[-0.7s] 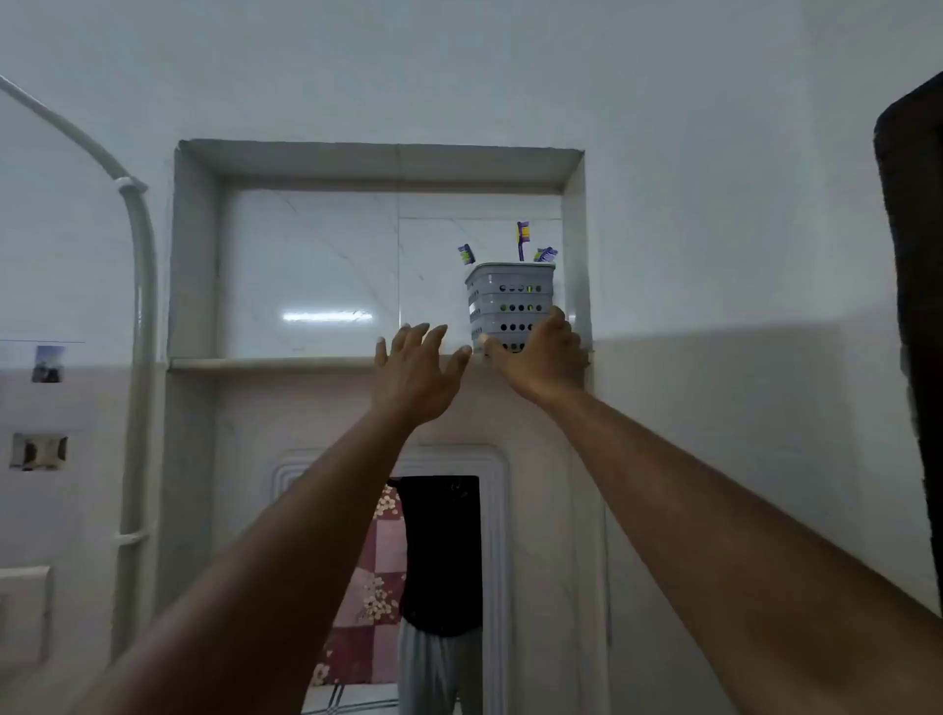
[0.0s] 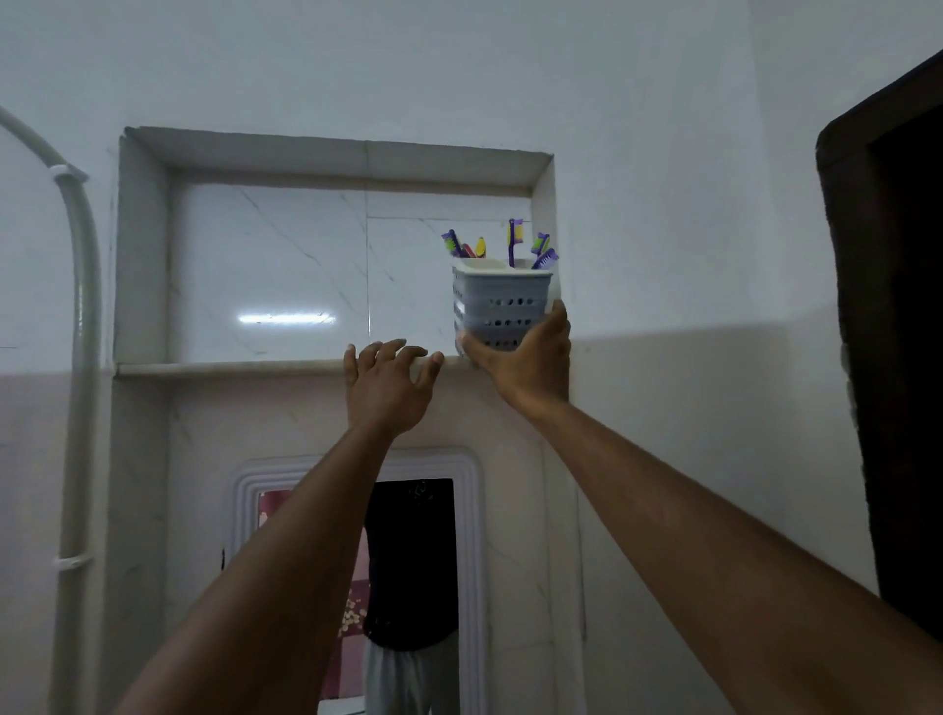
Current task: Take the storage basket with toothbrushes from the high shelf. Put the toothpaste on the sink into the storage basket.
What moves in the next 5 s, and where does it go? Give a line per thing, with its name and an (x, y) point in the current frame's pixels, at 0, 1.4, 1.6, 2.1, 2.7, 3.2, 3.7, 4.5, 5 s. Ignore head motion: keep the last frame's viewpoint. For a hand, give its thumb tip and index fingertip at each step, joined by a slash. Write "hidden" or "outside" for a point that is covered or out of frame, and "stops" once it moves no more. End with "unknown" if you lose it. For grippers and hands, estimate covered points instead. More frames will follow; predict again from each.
gray perforated toothbrush basket: (501, 307) outside outside outside outside outside outside outside outside
left hand: (437, 355)/(424, 353) outside outside outside outside outside outside outside outside
right hand: (456, 335)/(552, 303) outside outside outside outside outside outside outside outside

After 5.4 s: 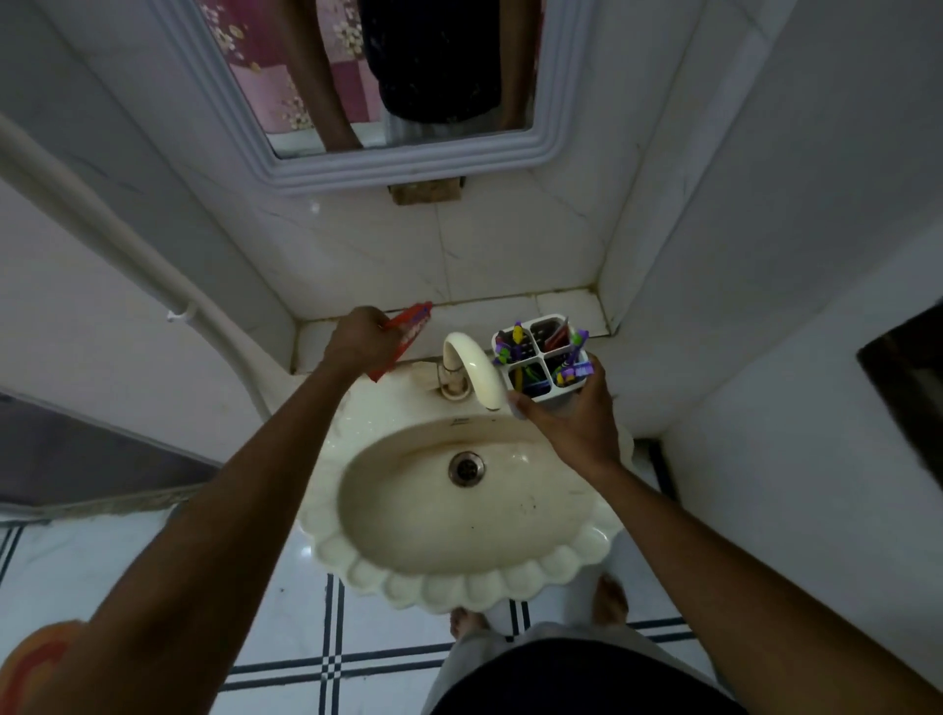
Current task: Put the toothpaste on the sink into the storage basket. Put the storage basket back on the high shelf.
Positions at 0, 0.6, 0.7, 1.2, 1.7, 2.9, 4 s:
red Closeup toothpaste tube: (399, 338) (513, 350) (525, 354) (546, 379) (534, 375) hidden hidden
left hand: (405, 324)/(389, 341) (503, 342)/(498, 338) (518, 346)/(511, 347) (536, 362)/(524, 361) (520, 336)/(511, 328) unknown

